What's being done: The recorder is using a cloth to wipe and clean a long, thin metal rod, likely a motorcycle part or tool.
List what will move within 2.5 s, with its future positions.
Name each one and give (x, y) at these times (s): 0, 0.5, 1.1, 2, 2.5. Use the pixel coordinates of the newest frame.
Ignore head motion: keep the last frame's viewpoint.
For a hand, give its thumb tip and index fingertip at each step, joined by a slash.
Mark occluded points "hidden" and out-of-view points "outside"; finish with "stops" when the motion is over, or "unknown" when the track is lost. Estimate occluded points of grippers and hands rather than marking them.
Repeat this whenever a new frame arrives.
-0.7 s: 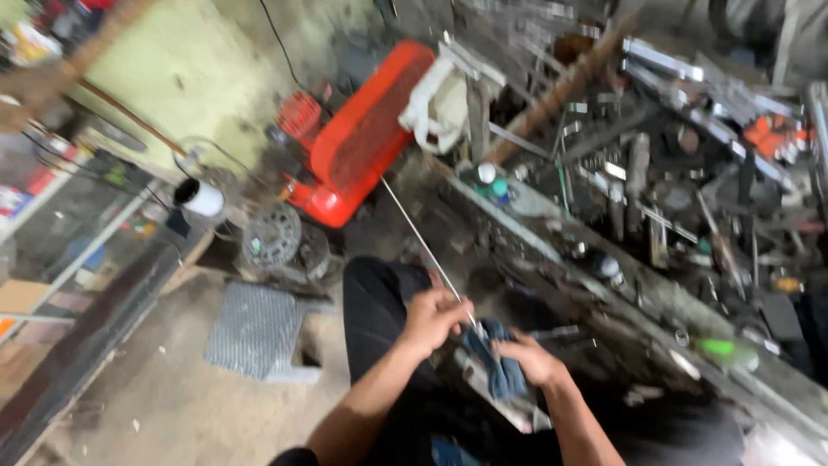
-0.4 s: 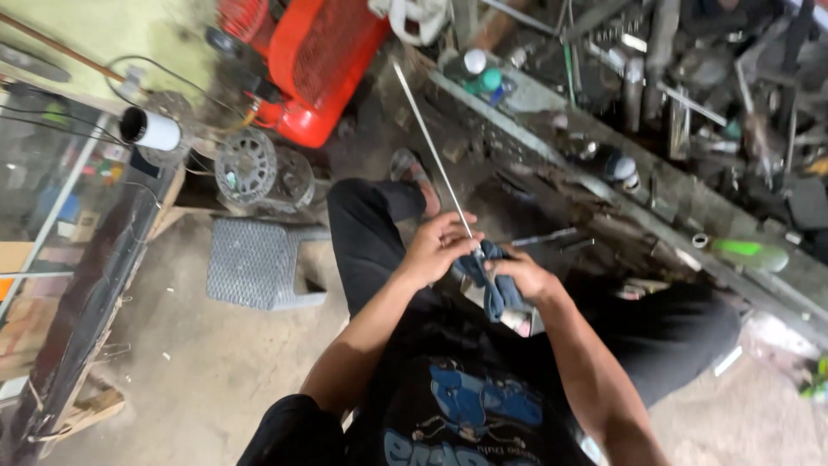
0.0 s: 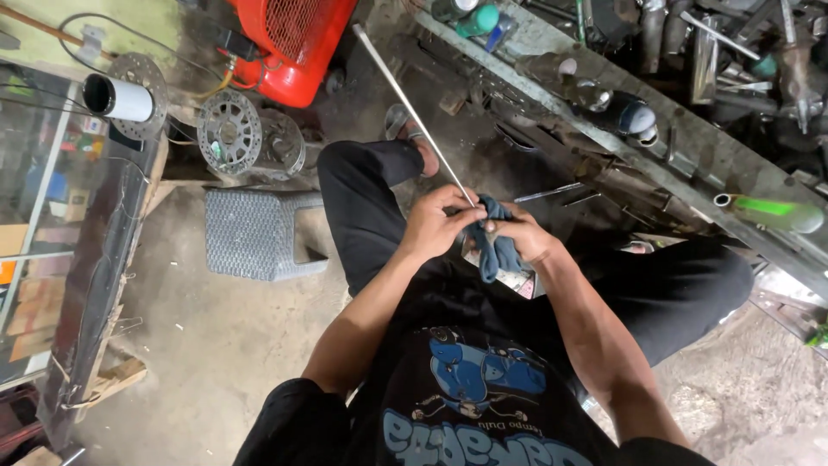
long thin metal rod: (420, 126) (396, 136) (396, 133) (424, 162) (402, 152)
dark blue cloth: (494, 242) (486, 216) (488, 210) (499, 211) (508, 201)
left hand: (482, 214)/(477, 204) (472, 198)/(461, 190) (474, 205)/(461, 183) (448, 188)/(443, 185) (448, 183)/(439, 177)
right hand: (489, 226)/(473, 215) (489, 228)/(480, 209) (491, 214)/(480, 198) (482, 231)/(490, 194) (495, 224)/(510, 179)

